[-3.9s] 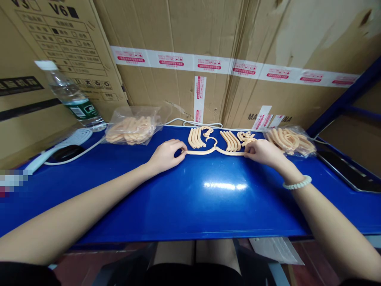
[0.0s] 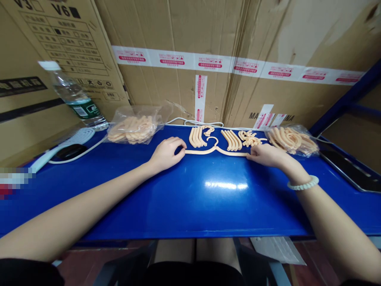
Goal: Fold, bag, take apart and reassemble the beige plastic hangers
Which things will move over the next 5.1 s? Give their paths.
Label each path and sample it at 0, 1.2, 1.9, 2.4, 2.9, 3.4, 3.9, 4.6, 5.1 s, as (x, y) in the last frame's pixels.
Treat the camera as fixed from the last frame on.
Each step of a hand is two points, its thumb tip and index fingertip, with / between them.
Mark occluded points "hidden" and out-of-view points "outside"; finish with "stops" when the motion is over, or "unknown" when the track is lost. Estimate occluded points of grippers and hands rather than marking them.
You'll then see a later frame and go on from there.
beige hanger left arm piece: (190, 138) (190, 138) (190, 138) (190, 134) (184, 138) (180, 129) (201, 145) (195, 150) (189, 148)
beige hanger hook piece: hidden hidden hidden hidden (211, 129) (224, 144) (225, 147) (219, 142) (218, 140)
left hand: (183, 149)/(185, 150) (181, 146)/(193, 142) (179, 150)/(195, 142) (182, 148)/(195, 144) (184, 147)/(190, 146) (186, 139)/(190, 141) (208, 168)/(205, 169) (202, 158)/(202, 141) (205, 162)/(198, 157)
right hand: (248, 156)/(255, 162) (252, 160)/(258, 163) (229, 138)/(226, 136) (209, 134)/(206, 131) (212, 126)/(211, 126) (227, 144)/(224, 141) (226, 146)/(224, 142) (227, 144)/(224, 144) (221, 152)/(224, 144)

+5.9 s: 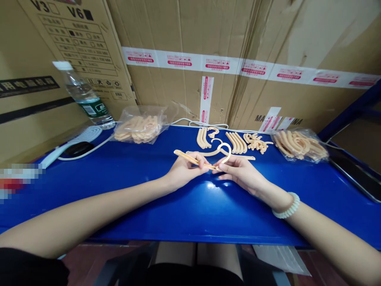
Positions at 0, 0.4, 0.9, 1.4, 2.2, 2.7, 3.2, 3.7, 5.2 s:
beige hanger left arm piece: (192, 160) (192, 163) (193, 163) (194, 162) (196, 155) (200, 154) (198, 152) stops
beige hanger hook piece: (228, 152) (226, 153) (229, 154) (230, 155) (229, 154) (220, 154) (214, 149) (214, 149) (206, 156)
beige hanger right arm piece: (232, 142) (232, 142) (232, 142) (232, 142) (232, 142) (232, 142) (232, 142) (235, 140) (231, 150)
left hand: (210, 169)/(202, 169) (209, 171)/(202, 172) (211, 172)/(202, 172) (211, 172)/(202, 173) (212, 169)/(203, 161) (216, 175)/(207, 160) (214, 172)/(205, 158) stops
right hand: (218, 166)/(217, 166) (218, 170)/(218, 168) (215, 172)/(219, 169) (213, 172)/(219, 169) (214, 169)/(217, 170) (216, 163)/(214, 166) (235, 150)/(229, 152) (241, 137)/(239, 137) (217, 168)/(219, 161)

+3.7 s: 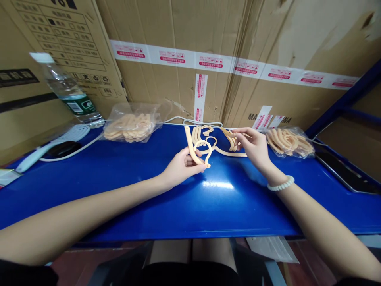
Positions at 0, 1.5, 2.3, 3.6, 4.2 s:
beige hanger left arm piece: (192, 149) (190, 148) (195, 149) (193, 140) (198, 156)
beige hanger hook piece: (208, 146) (201, 153) (216, 150) (222, 118) (222, 138)
beige hanger right arm piece: (229, 137) (225, 146) (224, 151) (237, 140) (232, 158)
left hand: (208, 169)/(199, 155) (207, 168)/(200, 156) (208, 170)/(202, 156) (182, 134)/(178, 133) (189, 153)/(184, 152)
right hand: (234, 134)/(232, 134) (211, 165)/(213, 158) (209, 171)/(211, 163) (243, 139)/(243, 138) (240, 158)/(243, 156)

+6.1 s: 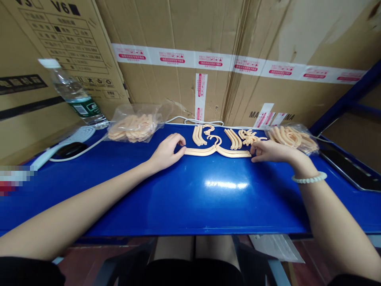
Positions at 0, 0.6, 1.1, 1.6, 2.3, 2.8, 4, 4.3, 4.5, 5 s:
left hand: (184, 147)/(184, 146) (182, 145)/(179, 146) (183, 145)/(181, 145) (181, 143)/(178, 143) (180, 143)/(175, 144) (181, 144)/(179, 144) (183, 141)/(176, 148) (181, 141)/(179, 142) stops
right hand: (254, 160)/(252, 156) (262, 164)/(266, 165) (258, 163)/(265, 163) (259, 163)/(262, 163) (258, 162)/(264, 164) (255, 161)/(262, 163) (251, 160)/(260, 163) (252, 159)/(260, 164) (253, 158)/(259, 164) (256, 160)/(260, 163)

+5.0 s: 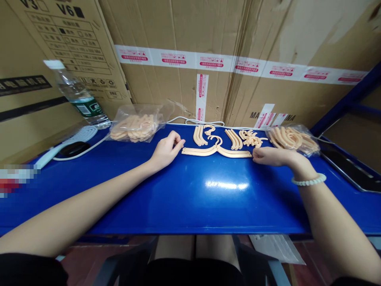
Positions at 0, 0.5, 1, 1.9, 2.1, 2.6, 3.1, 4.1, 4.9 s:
beige hanger left arm piece: (195, 137) (195, 137) (195, 137) (195, 137) (194, 135) (188, 134) (182, 135) (199, 145) (189, 156)
beige hanger hook piece: (211, 130) (211, 130) (211, 130) (211, 130) (211, 130) (210, 128) (210, 126) (222, 134) (220, 148)
left hand: (184, 141)/(178, 143) (184, 142)/(178, 147) (189, 147)/(190, 144) (195, 150)/(198, 140) (196, 151)/(200, 141) (186, 144)/(194, 143) (184, 144)/(189, 145) (206, 159)/(196, 152) (206, 165)/(196, 167)
right hand: (257, 160)/(260, 163) (252, 161)/(260, 163) (256, 162)/(260, 163) (252, 151)/(256, 153) (237, 140)/(237, 141) (210, 132)/(207, 128) (211, 126)/(209, 127) (220, 149)/(224, 146) (213, 161)/(214, 161)

